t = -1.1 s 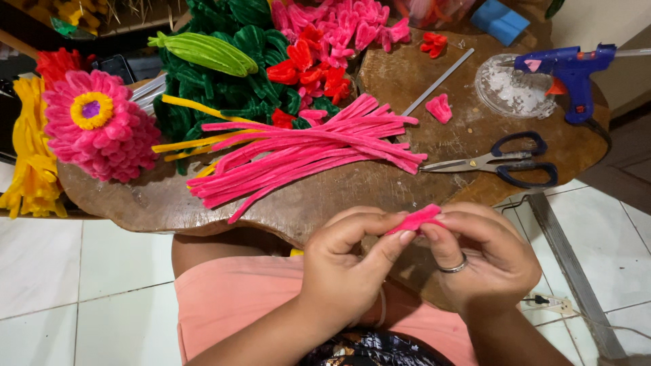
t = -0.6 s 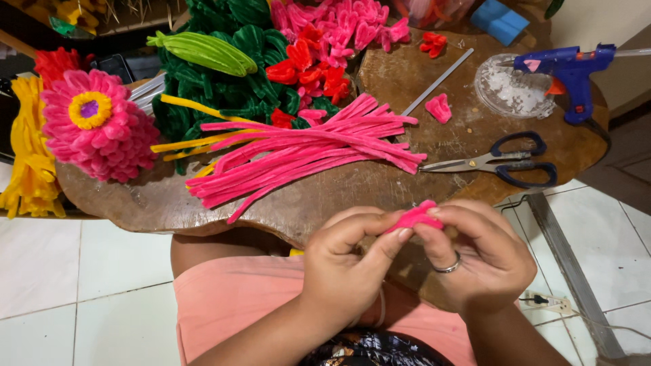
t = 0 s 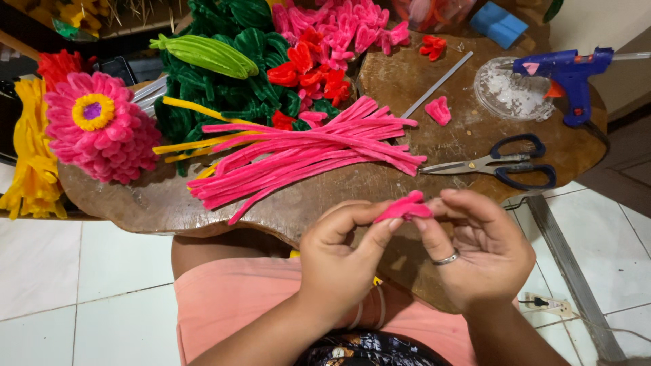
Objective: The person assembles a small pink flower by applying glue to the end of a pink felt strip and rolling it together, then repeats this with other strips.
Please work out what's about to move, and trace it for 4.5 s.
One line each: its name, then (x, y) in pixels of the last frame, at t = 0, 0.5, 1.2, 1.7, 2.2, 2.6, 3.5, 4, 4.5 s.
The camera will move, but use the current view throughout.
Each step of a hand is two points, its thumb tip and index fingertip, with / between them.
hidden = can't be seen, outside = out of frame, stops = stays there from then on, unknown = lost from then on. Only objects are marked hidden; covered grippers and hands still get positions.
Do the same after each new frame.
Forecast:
folded pink pipe-cleaner petal: (404, 208) (398, 206) (401, 222) (404, 227) (406, 235) (385, 220) (364, 201) (363, 202) (388, 219)
left hand: (396, 220)/(392, 211) (387, 217)/(386, 202) (380, 216)/(388, 199) (388, 225)/(394, 204) (391, 232)/(397, 224) (371, 218)/(380, 214) (352, 195)/(361, 195) (350, 202)/(358, 194) (373, 226)/(372, 214)
right hand: (422, 223)/(448, 194) (440, 223)/(454, 196) (467, 223)/(453, 240) (426, 223)/(420, 216) (424, 227)/(416, 221) (460, 148)/(455, 142) (448, 122)/(450, 118) (459, 127)/(452, 139) (411, 239)/(414, 218)

